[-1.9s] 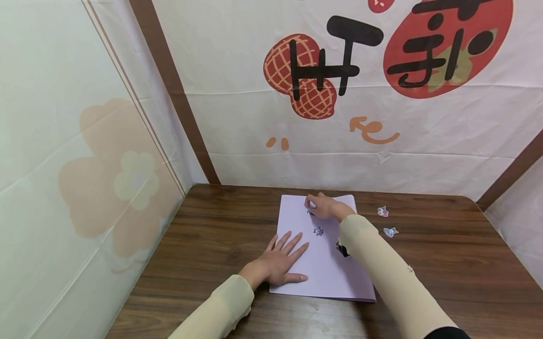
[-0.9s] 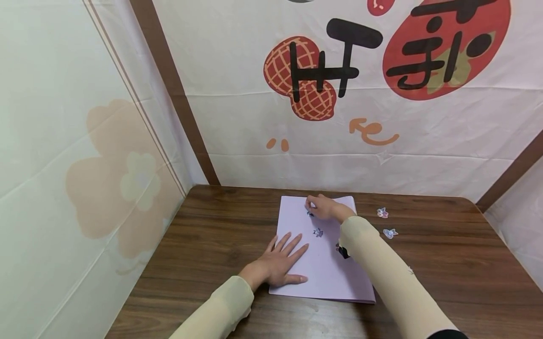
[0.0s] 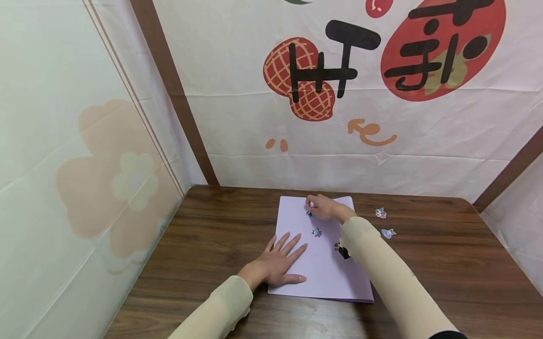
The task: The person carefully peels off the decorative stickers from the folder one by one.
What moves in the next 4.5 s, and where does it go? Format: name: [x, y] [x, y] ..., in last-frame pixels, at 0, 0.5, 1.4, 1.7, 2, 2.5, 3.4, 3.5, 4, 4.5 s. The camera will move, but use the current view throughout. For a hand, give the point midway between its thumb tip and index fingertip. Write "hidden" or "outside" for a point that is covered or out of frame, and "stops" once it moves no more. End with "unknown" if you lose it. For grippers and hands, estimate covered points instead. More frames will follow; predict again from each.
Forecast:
blue cartoon sticker: [309, 214] [309, 214] [310, 213] [310, 210] [314, 204] [323, 205] [342, 222] [343, 224] [354, 239] [363, 267]
right hand: [297, 208] [297, 208] [297, 206] [299, 204] [303, 202] [311, 205] [328, 221] [331, 222] [342, 236] [351, 264]

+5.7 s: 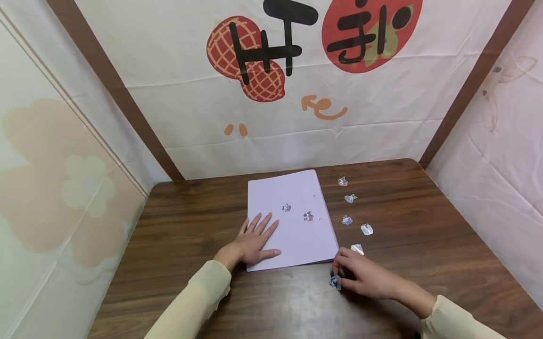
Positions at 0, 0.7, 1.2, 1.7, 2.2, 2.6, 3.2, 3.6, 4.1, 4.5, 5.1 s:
right hand: [323, 278] [321, 275] [317, 266] [317, 251] [314, 219] [302, 206] [284, 202] [277, 203] [275, 206] stops

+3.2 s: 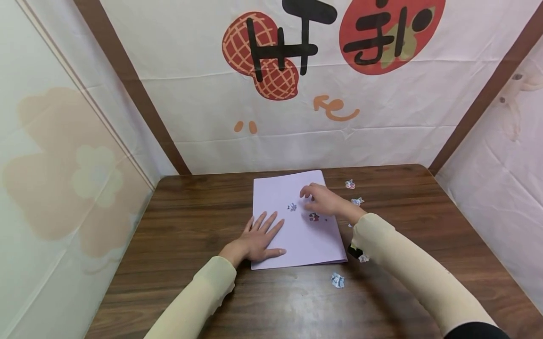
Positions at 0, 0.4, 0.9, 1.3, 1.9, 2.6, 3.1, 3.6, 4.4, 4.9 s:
right hand: [291, 201] [285, 202] stops

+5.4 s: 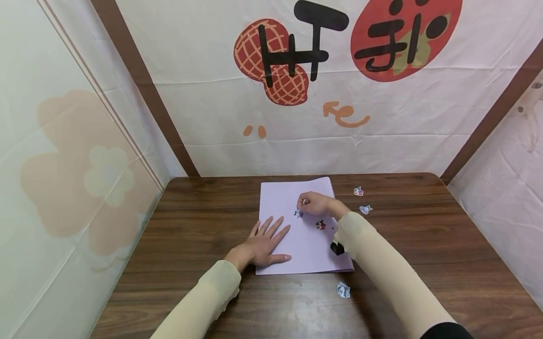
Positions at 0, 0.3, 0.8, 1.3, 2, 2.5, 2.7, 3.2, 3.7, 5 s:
lilac cartoon sticker: [299, 214] [299, 214] [299, 214] [299, 212] [298, 209] [306, 208] [304, 211] [297, 237] [304, 265] [313, 286]
right hand: [289, 209] [289, 209] [289, 208] [290, 206] [290, 204] [298, 206] [297, 210] [288, 234] [295, 260] [300, 280]

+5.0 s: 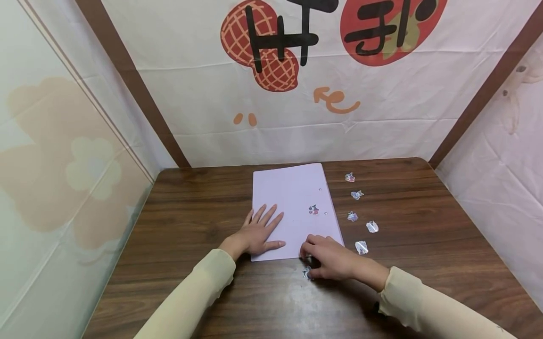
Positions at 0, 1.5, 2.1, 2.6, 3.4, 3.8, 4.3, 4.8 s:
right hand: [294, 267] [300, 217] [304, 209] stops

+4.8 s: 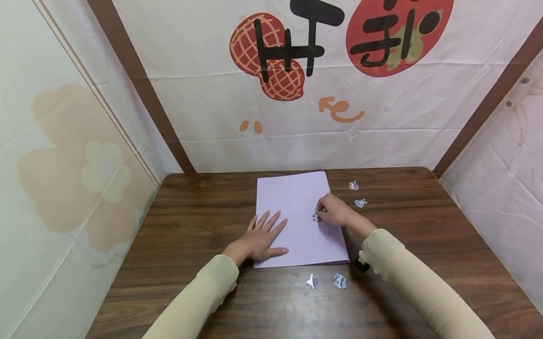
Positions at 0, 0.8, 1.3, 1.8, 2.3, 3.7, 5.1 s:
red and black cartoon sticker: [316, 217] [316, 217] [316, 217] [317, 218] [317, 215] [297, 232] [276, 288]
right hand: [308, 213] [308, 213] [308, 213] [309, 213] [309, 210] [287, 232] [265, 285]

